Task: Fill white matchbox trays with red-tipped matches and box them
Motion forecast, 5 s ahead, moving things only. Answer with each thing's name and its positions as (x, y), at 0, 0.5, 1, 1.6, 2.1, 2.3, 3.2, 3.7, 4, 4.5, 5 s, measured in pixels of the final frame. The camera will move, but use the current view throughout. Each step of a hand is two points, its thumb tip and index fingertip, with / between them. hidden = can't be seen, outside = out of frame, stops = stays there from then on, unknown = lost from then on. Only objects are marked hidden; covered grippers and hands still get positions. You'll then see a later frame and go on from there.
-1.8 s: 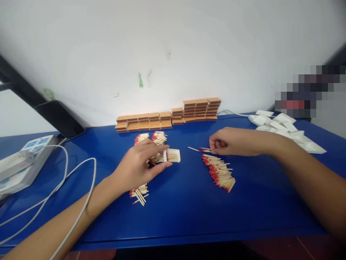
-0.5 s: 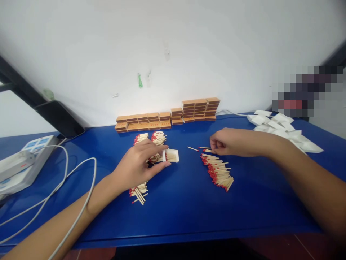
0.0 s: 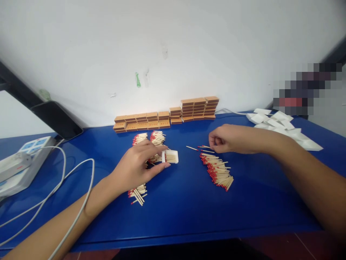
red-tipped match: (208, 151) (204, 151) (179, 154) hidden hidden hidden hidden hidden hidden hidden hidden
small bunch of red-tipped matches: hidden hidden hidden (207, 154) (205, 154) (206, 153) (191, 147) (181, 152) (179, 153) (179, 151) (177, 152)
right hand: (217, 151)/(218, 152) (214, 153)/(216, 154) (186, 156)/(188, 158) (200, 137)/(203, 140) (210, 158)/(212, 156) (210, 156)/(214, 155) (194, 147)/(198, 149) (187, 154)/(187, 156) (187, 154)/(185, 156) (186, 151)/(185, 154) (181, 153)/(181, 155)

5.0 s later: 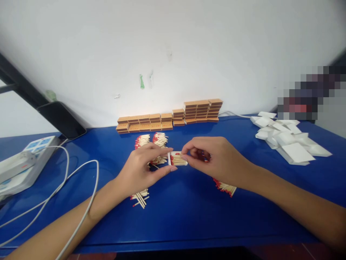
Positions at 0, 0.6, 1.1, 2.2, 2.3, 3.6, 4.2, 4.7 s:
left hand: (175, 167)/(175, 150) (175, 170)/(176, 153) (172, 165)/(172, 149) stops
right hand: (185, 156)/(185, 158) (185, 159)/(184, 160) (202, 148)/(204, 148) (217, 160)/(215, 161) (216, 160)/(215, 161) (201, 141)/(203, 143) (214, 165)/(216, 163) (207, 155)/(213, 156)

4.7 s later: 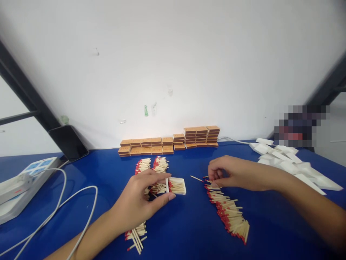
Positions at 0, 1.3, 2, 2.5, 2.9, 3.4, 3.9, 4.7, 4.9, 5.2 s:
white matchbox tray: (176, 186) (182, 193) (174, 178) (175, 179) (175, 180) (180, 188) (183, 193) (177, 181) (171, 174) (174, 178)
small bunch of red-tipped matches: (212, 186) (182, 191) hidden hidden hidden hidden hidden hidden hidden hidden
red-tipped match: hidden hidden (213, 186) (213, 186) (212, 186) (192, 184) (185, 188) hidden hidden hidden
left hand: (173, 195)/(173, 176) (181, 202)/(181, 183) (172, 185)/(167, 169) (173, 189)/(169, 171) (173, 189)/(169, 173) (179, 198)/(177, 180) (182, 202)/(181, 182) (175, 190)/(171, 172) (170, 183)/(166, 167) (171, 187)/(168, 170)
right hand: (211, 185)/(217, 186) (181, 190)/(180, 188) (216, 187)/(217, 185) (215, 189)/(220, 189) (219, 191)/(223, 191) (195, 188)/(199, 190) (188, 189)/(189, 191) (199, 169)/(202, 172) (201, 173)/(205, 173) (201, 176)/(194, 178)

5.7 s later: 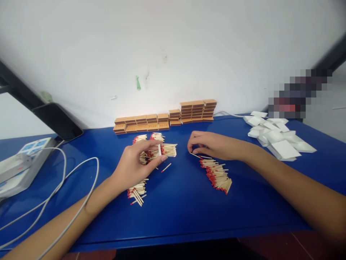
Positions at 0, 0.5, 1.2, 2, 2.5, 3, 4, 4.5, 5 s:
white matchbox tray: (168, 150) (168, 151) (168, 153) (169, 152) (168, 153) (168, 152) (175, 158) (173, 152) (170, 149)
pale wooden match: (195, 155) (200, 159) (206, 160) (206, 160) (206, 160) (206, 160) hidden hidden hidden
red-tipped match: hidden hidden (202, 151) (204, 148) (203, 149) (202, 152) (177, 157) hidden hidden
left hand: (166, 157)/(163, 143) (166, 158)/(164, 144) (166, 159)/(165, 145) (166, 160)/(165, 147) (166, 160)/(164, 146) (166, 159)/(164, 145) (174, 165)/(172, 151) (171, 158)/(167, 146) (170, 155)/(165, 145)
right hand: (194, 151)/(191, 155) (198, 154)/(194, 158) (206, 150)/(209, 151) (211, 152)/(216, 153) (206, 155)/(206, 150) (205, 153)/(211, 156) (188, 159)/(188, 161) (185, 148)/(184, 148) (181, 150)/(182, 151)

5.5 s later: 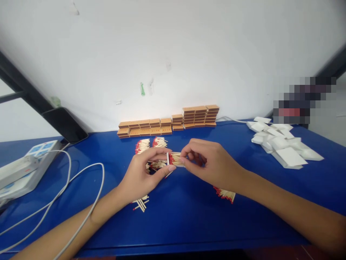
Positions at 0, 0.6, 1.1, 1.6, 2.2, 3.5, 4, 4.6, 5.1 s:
white matchbox tray: (176, 159) (174, 156) (174, 155) (172, 152) (174, 155) (176, 160) (176, 160) (177, 160) (177, 163)
left hand: (176, 167)/(172, 152) (173, 162)/(169, 149) (172, 160)/(169, 149) (171, 157)/(166, 148) (172, 159)/(168, 150) (177, 167)/(173, 155) (176, 167)/(171, 154) (177, 169)/(172, 154) (178, 173)/(175, 157)
right hand: (184, 158)/(185, 161) (187, 157)/(181, 156) (186, 150)/(183, 154) (183, 158)/(176, 146) (181, 160)/(176, 154) (182, 163)/(180, 165) (184, 160)/(181, 162) (191, 154)/(179, 154) (180, 167)/(179, 166)

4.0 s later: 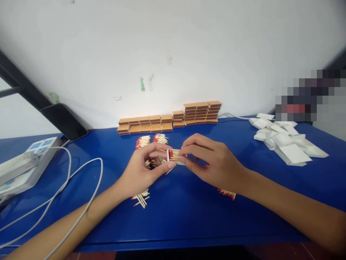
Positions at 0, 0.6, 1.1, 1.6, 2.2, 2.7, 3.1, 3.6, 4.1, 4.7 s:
left hand: (177, 164)/(172, 151) (177, 166)/(173, 151) (179, 170)/(176, 154) (179, 171)/(176, 155) (179, 171)/(177, 155) (178, 168)/(174, 153) (179, 169)/(175, 154) (179, 169)/(175, 155) (179, 169)/(175, 155) (176, 164)/(171, 151)
right hand: (185, 157)/(181, 159) (192, 151)/(180, 151) (180, 164)/(179, 163) (181, 164)/(184, 167) (184, 152)/(178, 148) (182, 152)/(182, 153) (181, 162)/(182, 163) (182, 160)/(186, 163) (187, 153)/(173, 143) (182, 155)/(180, 154)

